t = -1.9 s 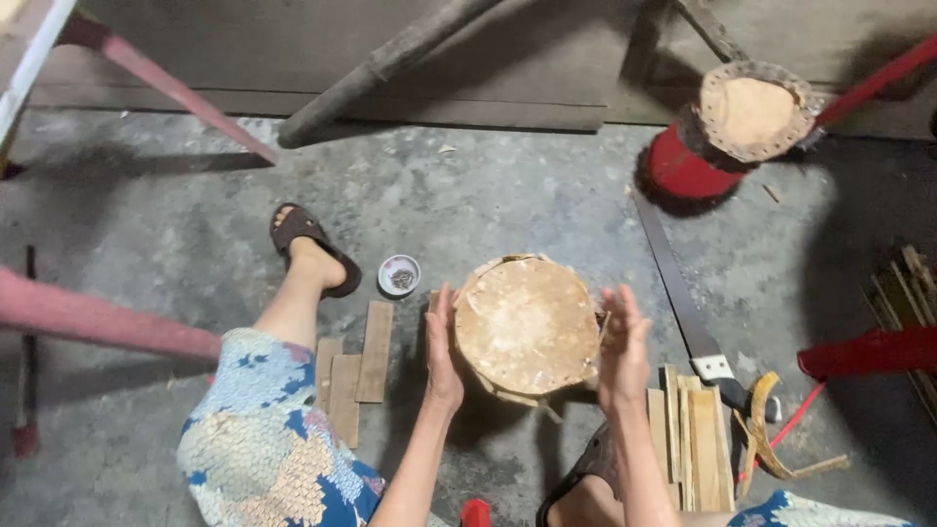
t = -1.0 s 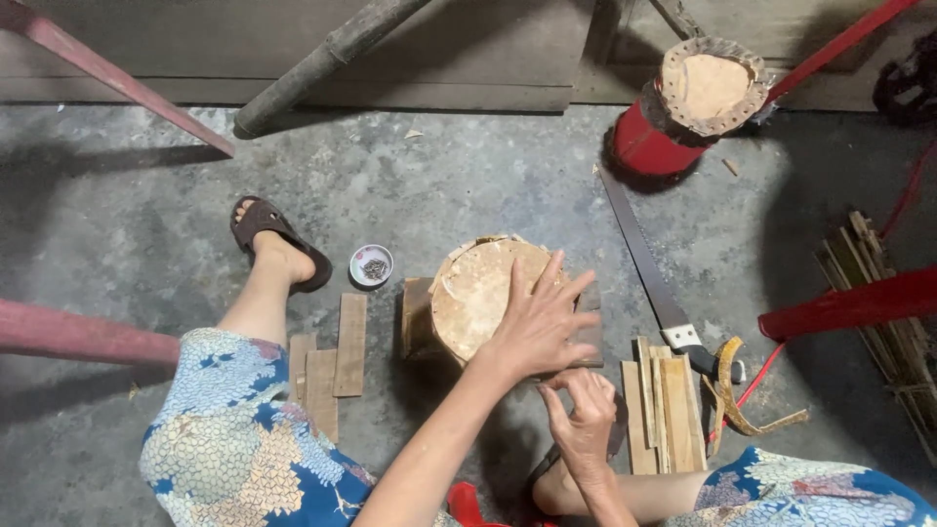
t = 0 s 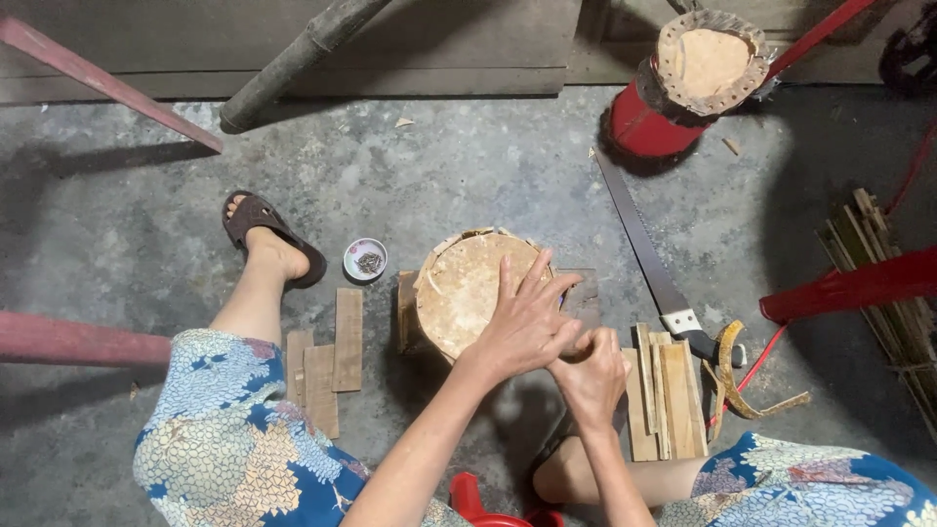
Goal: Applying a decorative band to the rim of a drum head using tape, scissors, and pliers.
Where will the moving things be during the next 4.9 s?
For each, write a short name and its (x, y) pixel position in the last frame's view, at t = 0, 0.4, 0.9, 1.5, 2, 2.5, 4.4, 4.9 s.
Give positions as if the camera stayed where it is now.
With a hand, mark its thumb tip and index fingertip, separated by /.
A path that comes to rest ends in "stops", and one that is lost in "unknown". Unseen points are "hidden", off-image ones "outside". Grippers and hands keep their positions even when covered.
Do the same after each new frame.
left hand: (570, 325)/(567, 340) (574, 319)/(577, 327) (425, 298)/(412, 258) (419, 300)/(425, 267) (432, 302)/(421, 269) (421, 301)/(416, 271) unknown
right hand: (544, 344)/(579, 353) (557, 357)/(575, 310) (556, 374)/(614, 304) (519, 368)/(560, 305) (611, 290)/(598, 279) (648, 293)/(627, 280) outside (736, 395)/(742, 386)

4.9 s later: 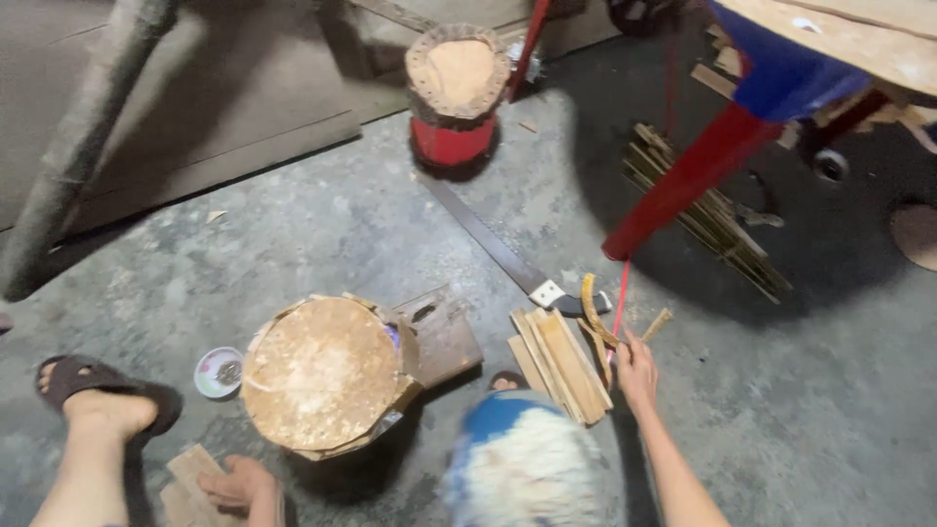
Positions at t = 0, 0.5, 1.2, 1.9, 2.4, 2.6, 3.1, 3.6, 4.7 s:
gold patterned decorative band: (600, 331) (662, 284) (766, 196) (433, 411) (369, 466) (326, 460) (279, 408) (269, 317) (283, 317)
flat wooden slat: (205, 480) (195, 504) stops
left hand: (128, 402)/(84, 413) (132, 392)/(100, 388) (238, 386)/(232, 367) (261, 406)/(261, 375) (250, 397)/(280, 333) (229, 391)/(231, 338) (298, 428)/(316, 449) (180, 438)/(206, 397) (246, 444)/(253, 416)
right hand: (621, 345)/(624, 334) (662, 291)/(668, 283) (812, 185)/(811, 203) (478, 407)/(458, 391) (487, 429)/(473, 415) (415, 427)/(422, 421) (293, 428)/(274, 367) (406, 273)/(410, 288) (383, 296)/(378, 291)

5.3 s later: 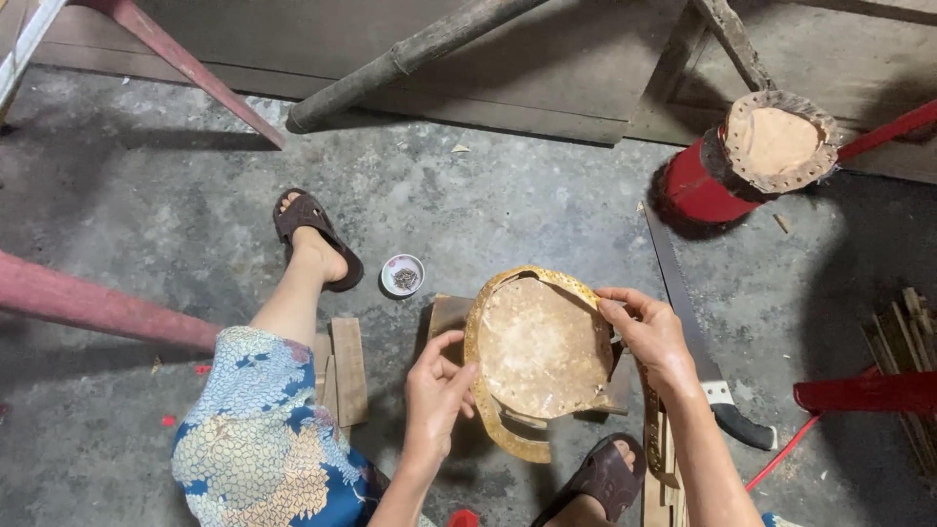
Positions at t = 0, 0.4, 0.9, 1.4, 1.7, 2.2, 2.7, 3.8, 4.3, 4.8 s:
gold patterned decorative band: (524, 272) (529, 269) (530, 273) (535, 270) (539, 272) (544, 273) (548, 277) (556, 281) (559, 281) (566, 287)
left hand: (476, 370)/(464, 335) (481, 370)/(468, 313) (491, 334)/(493, 313) (487, 315)/(504, 282) (500, 302)/(510, 287) (493, 306)/(528, 278) (499, 307)/(531, 273) (502, 310)/(544, 279) (507, 314)/(553, 285) (521, 320)/(576, 292)
right hand: (605, 307)/(598, 296) (605, 310)/(580, 279) (605, 309)/(574, 286) (605, 312)/(579, 284) (592, 310)/(577, 285) (587, 308)/(576, 284) (587, 312)/(574, 288) (588, 311)/(582, 291) (598, 319)/(600, 284) (606, 351)/(619, 321)

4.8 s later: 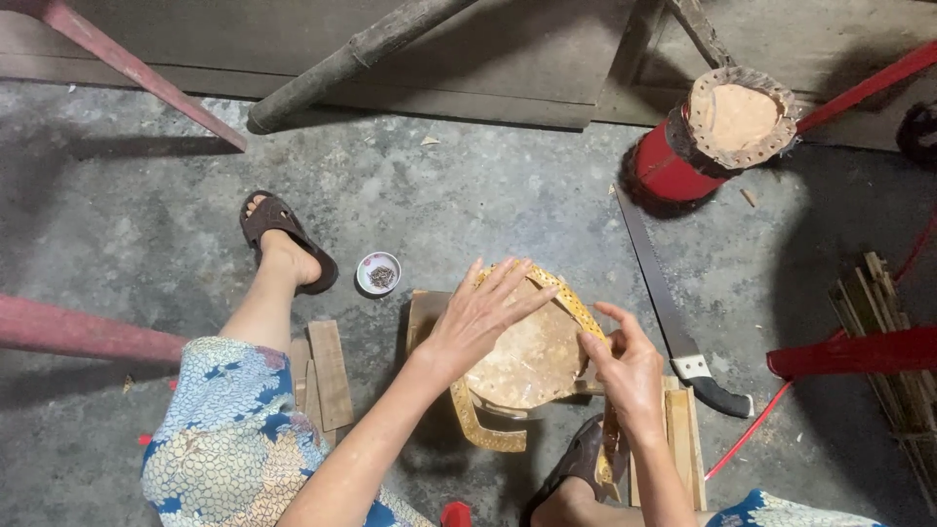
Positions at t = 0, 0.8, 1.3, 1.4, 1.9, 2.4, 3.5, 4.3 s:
left hand: (499, 312)/(552, 282) (497, 312)/(551, 289) (492, 312)/(552, 288) (492, 313)/(552, 288) (492, 312)/(552, 288) (490, 311)/(552, 287) (483, 310)/(551, 283) (497, 287)/(543, 264)
right hand: (585, 338)/(596, 308) (601, 385)/(609, 364) (581, 414)/(580, 370) (575, 408)/(577, 369) (576, 399)/(572, 365) (591, 436)/(623, 390) (559, 421)/(561, 408) (551, 396)/(570, 373)

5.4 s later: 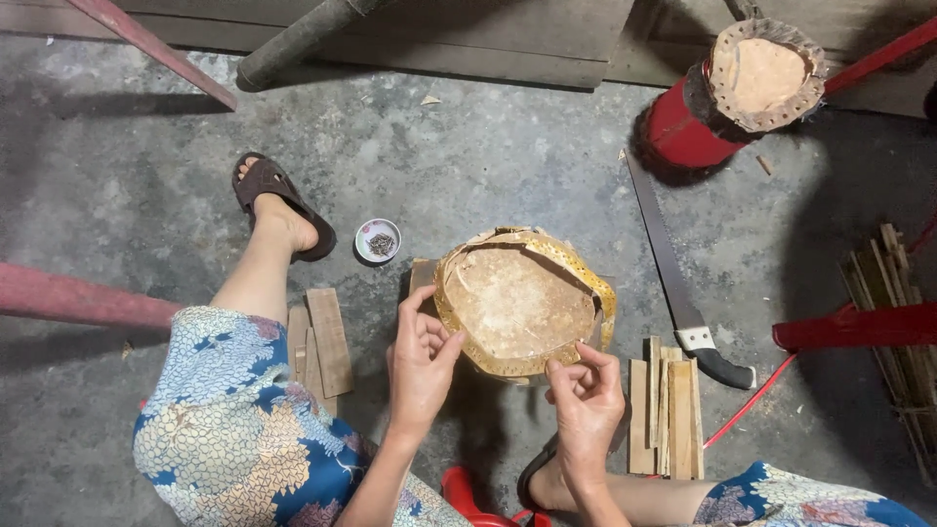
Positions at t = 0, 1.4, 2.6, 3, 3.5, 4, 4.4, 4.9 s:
gold patterned decorative band: (542, 244) (543, 244) (547, 245) (545, 246) (536, 241) (571, 246) (560, 254) (559, 241)
left hand: (461, 339)/(434, 286) (526, 391)/(513, 369) (538, 386)/(547, 355) (539, 390)/(545, 359) (541, 361)/(548, 321) (538, 372)/(554, 356) (543, 383)/(536, 363) (557, 379)/(560, 367)
right hand: (552, 368)/(575, 349) (561, 397)/(578, 385) (567, 372)/(572, 355) (563, 377)/(567, 359) (609, 416)/(617, 392) (580, 402)/(577, 388) (571, 367)/(576, 345) (582, 363)/(580, 344)

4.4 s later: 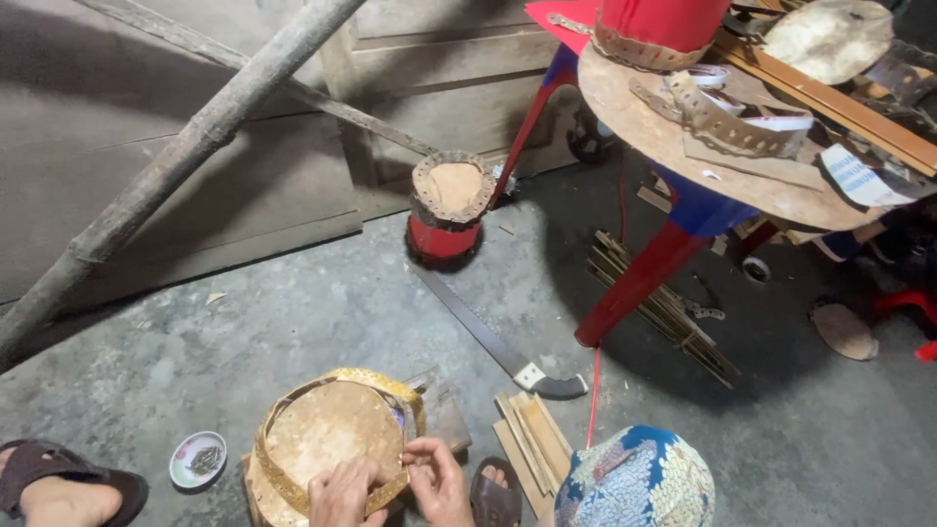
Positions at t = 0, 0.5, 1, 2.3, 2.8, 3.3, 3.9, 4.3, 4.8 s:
gold patterned decorative band: (359, 376) (337, 372) (320, 377) (90, 467) outside outside outside outside (173, 525)
red-handled pliers: hidden hidden hidden hidden outside outside outside (435, 503) (416, 478)
left hand: (394, 507)/(384, 490) (384, 504)/(379, 492) (374, 498)/(348, 486) outside outside outside outside (348, 511)/(344, 476) (357, 508)/(355, 471)
right hand: (413, 475)/(409, 451) (410, 469)/(401, 452) (377, 503)/(373, 488) unknown

